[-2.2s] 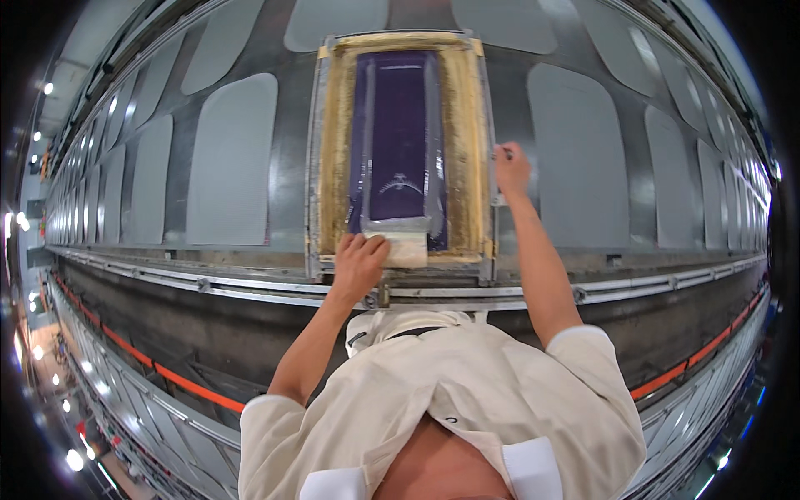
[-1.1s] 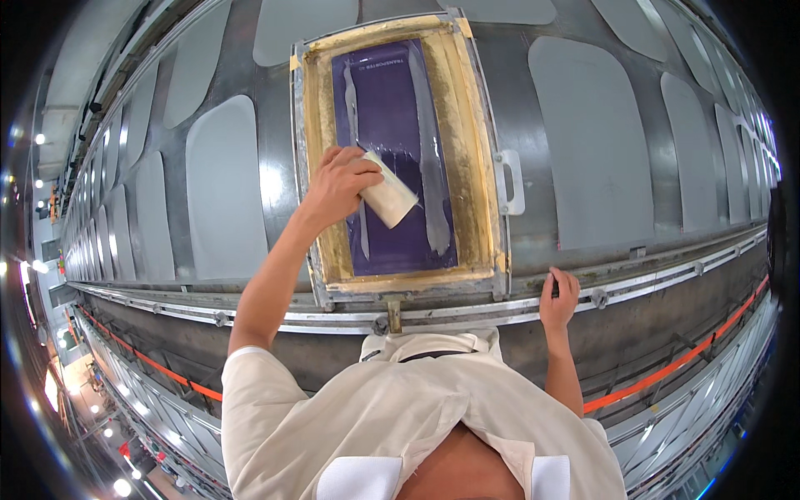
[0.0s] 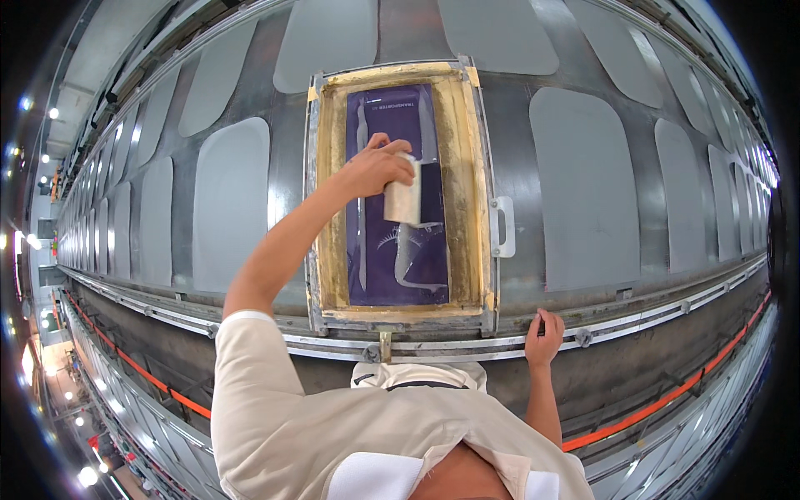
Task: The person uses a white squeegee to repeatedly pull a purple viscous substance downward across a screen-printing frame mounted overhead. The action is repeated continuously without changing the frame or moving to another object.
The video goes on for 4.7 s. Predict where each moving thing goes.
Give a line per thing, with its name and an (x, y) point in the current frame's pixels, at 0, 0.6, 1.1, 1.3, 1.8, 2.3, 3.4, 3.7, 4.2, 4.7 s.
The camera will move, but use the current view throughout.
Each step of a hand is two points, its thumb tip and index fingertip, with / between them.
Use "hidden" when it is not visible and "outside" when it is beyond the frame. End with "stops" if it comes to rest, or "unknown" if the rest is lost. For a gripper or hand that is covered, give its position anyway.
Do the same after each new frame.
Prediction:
white squeegee: (402, 191) (398, 166) (397, 83) (394, 79) (406, 205) (413, 247) (412, 260) (415, 278) (395, 276) (243, 297)
screen-printing frame with purple mesh: (398, 194) (398, 194) (398, 194) (398, 194) (398, 194) (398, 194) (398, 194) (402, 191) (395, 179) (261, 194)
left hand: (387, 184)/(407, 185) (384, 155)/(394, 155) (388, 93)/(381, 83) (386, 90)/(377, 81) (392, 212)/(386, 206) (394, 258)/(393, 247) (392, 267)/(396, 254) (390, 289)/(395, 275) (375, 286)/(376, 275) (233, 304)/(231, 294)
right hand: (537, 318)/(540, 312) (529, 213)/(527, 204) (408, 91)/(410, 76) (407, 88)/(410, 80) (425, 209)/(421, 200) (428, 254)/(427, 244) (427, 266)/(426, 251) (485, 196)/(500, 182) (492, 174)/(500, 184) (311, 187)/(321, 192)

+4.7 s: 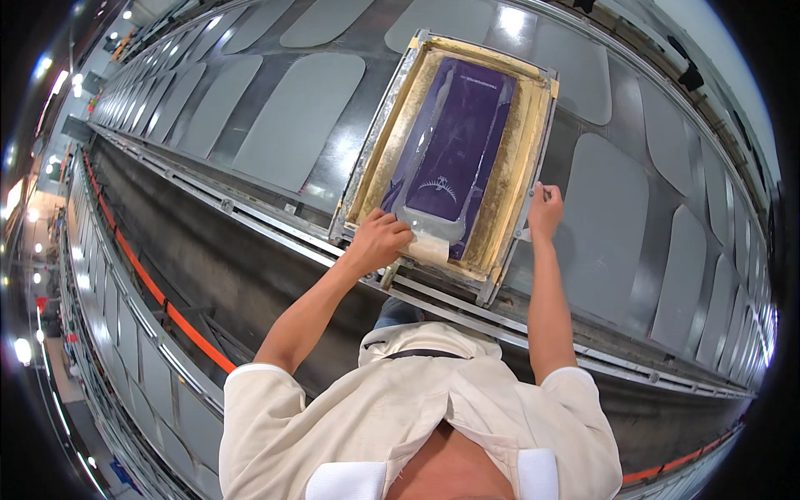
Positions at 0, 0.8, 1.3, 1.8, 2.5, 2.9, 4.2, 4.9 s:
white squeegee: (422, 247) (476, 108) (488, 72) (466, 147) (473, 118) (491, 69) (437, 227) (277, 191)
screen-printing frame with purple mesh: (451, 155) (454, 163) (454, 163) (454, 163) (454, 163) (454, 163) (467, 168) (332, 120)
left hand: (398, 250)/(410, 238) (454, 109)/(462, 102) (477, 78)/(476, 69) (451, 150)/(450, 143) (457, 122)/(459, 112) (477, 76)/(478, 66) (415, 226)/(417, 221) (263, 194)/(269, 186)
right hand: (538, 183)/(540, 191) (527, 138)/(534, 136) (493, 83)/(498, 77) (472, 157)/(474, 152) (477, 128)/(482, 123) (494, 80)/(498, 74) (550, 185)/(554, 195) (393, 124)/(400, 130)

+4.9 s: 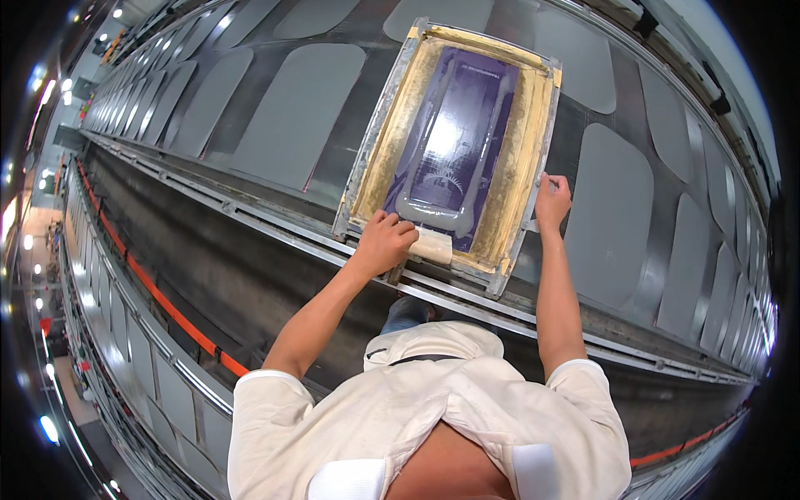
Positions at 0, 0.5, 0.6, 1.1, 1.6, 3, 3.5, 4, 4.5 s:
white squeegee: (425, 244) (453, 152) (465, 120) (491, 59) (468, 143) (474, 129) (443, 221) (447, 224) (410, 223)
screen-printing frame with purple mesh: (452, 146) (454, 152) (456, 152) (456, 152) (456, 152) (456, 152) (454, 148) (465, 149) (437, 132)
left hand: (402, 245)/(413, 237) (431, 151)/(443, 144) (447, 116)/(452, 114) (480, 64)/(480, 56) (454, 144)/(455, 137) (460, 131)/(459, 124) (421, 220)/(428, 209) (424, 222)/(430, 215) (383, 230)/(399, 215)
right hand: (543, 174)/(546, 180) (541, 175)/(546, 181) (536, 153)/(543, 154) (499, 69)/(503, 62) (478, 153)/(479, 144) (482, 140)/(485, 133) (518, 179)/(530, 172) (560, 173)/(559, 181) (527, 162)/(529, 168)

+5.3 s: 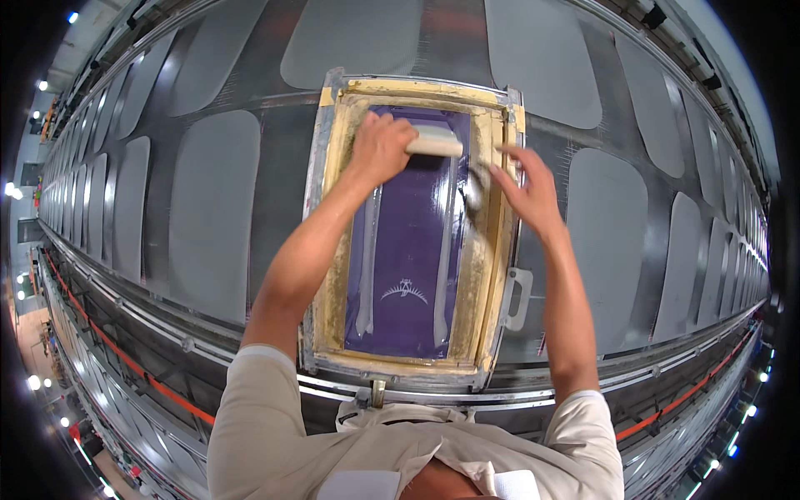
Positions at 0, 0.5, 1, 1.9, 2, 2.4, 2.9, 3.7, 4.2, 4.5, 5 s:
white squeegee: (430, 142) (432, 108) (415, 314) (434, 96) (436, 101) (421, 253) (409, 332) (402, 327) (397, 328) (417, 196) (433, 91)
screen-printing frame with purple mesh: (412, 227) (412, 227) (412, 227) (412, 227) (412, 227) (412, 227) (411, 222) (402, 212) (410, 216) (407, 225) (407, 225)
left hand: (403, 153)/(413, 141) (418, 121)/(418, 106) (396, 310)/(403, 304) (421, 108)/(420, 95) (421, 113)/(420, 101) (399, 256)/(403, 250) (385, 338)/(390, 325) (379, 339)/(387, 327) (375, 332)/(387, 323) (390, 197)/(402, 190) (418, 104)/(417, 90)
right hand: (494, 171)/(501, 154) (445, 125)/(448, 113) (434, 315)/(432, 303) (448, 111)/(451, 98) (447, 117)/(450, 104) (433, 262)/(433, 248) (524, 251)/(534, 247) (517, 239)/(513, 245) (525, 242)/(523, 245) (521, 228)/(527, 221) (444, 109)/(449, 91)

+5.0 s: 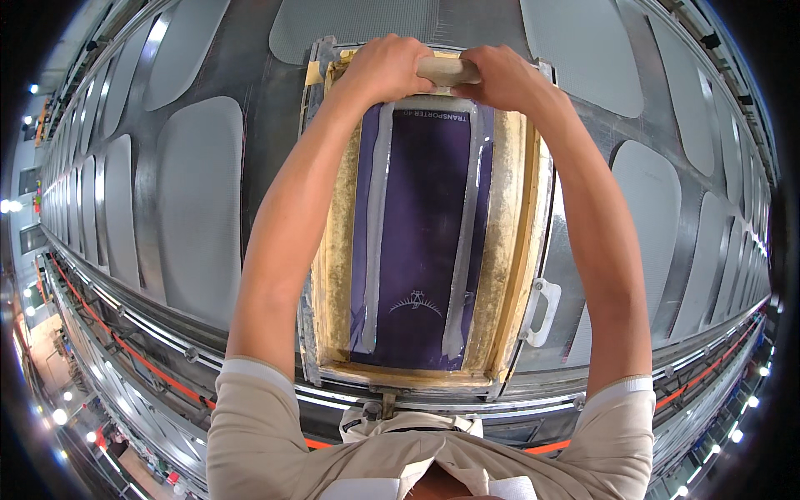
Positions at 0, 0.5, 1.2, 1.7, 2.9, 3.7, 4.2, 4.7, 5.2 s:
white squeegee: (446, 71) (442, 224) (448, 131) (450, 94) (404, 337) (240, 317) (235, 112) (240, 84) (245, 297)
screen-printing frame with purple mesh: (422, 220) (422, 220) (422, 220) (422, 220) (402, 202) (257, 195) (245, 204) stops
left hand: (429, 88)/(427, 71) (422, 229)/(421, 223) (425, 145)/(425, 131) (434, 112)/(430, 95) (374, 335)/(380, 329) (228, 317)/(230, 311) (223, 126)/(223, 116) (230, 101)/(231, 90) (230, 292)/(233, 286)
right hand: (461, 93)/(465, 70) (455, 235)/(458, 220) (457, 150)/(468, 133) (461, 113)/(467, 97) (543, 240)/(545, 249) (336, 210)/(353, 213) (248, 136)/(260, 106) (245, 98)/(254, 81) (257, 301)/(251, 287)

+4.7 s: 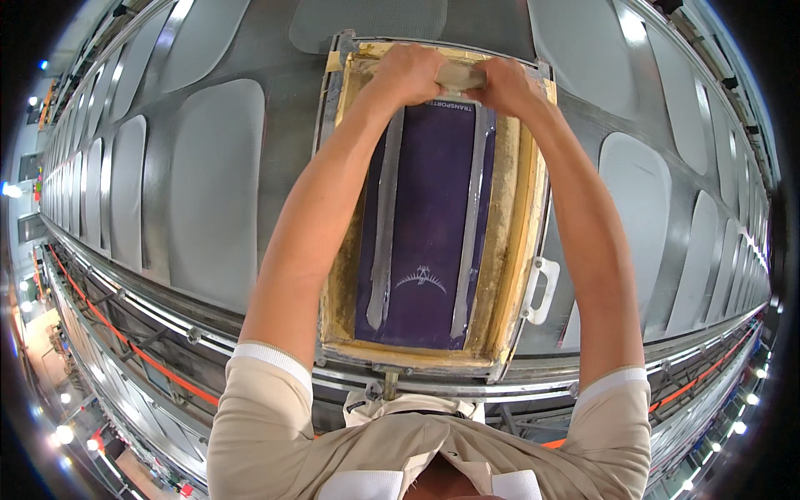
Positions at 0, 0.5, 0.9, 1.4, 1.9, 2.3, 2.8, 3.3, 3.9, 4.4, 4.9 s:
white squeegee: (459, 76) (436, 311) (450, 157) (458, 63) (437, 296) (433, 324) (358, 311) (222, 303) (228, 137) (239, 70) (230, 219)
screen-printing frame with purple mesh: (430, 209) (430, 209) (430, 209) (430, 209) (430, 209) (429, 197) (372, 170) (239, 175) (236, 189) stops
left hand: (440, 90)/(437, 77) (410, 307)/(418, 301) (429, 164)/(430, 152) (442, 77)/(440, 63) (410, 292)/(417, 286) (408, 331)/(414, 317) (334, 320)/(337, 308) (213, 307)/(213, 300) (212, 146)/(217, 135) (232, 84)/(229, 73) (217, 219)/(217, 217)
right hand: (469, 95)/(476, 81) (450, 314)/(450, 301) (462, 169)/(470, 156) (469, 81)/(473, 67) (450, 301)/(452, 283) (551, 236)/(557, 232) (502, 208)/(504, 209) (315, 190)/(327, 194) (267, 150)/(283, 136) (242, 83)/(252, 68) (237, 226)/(238, 213)

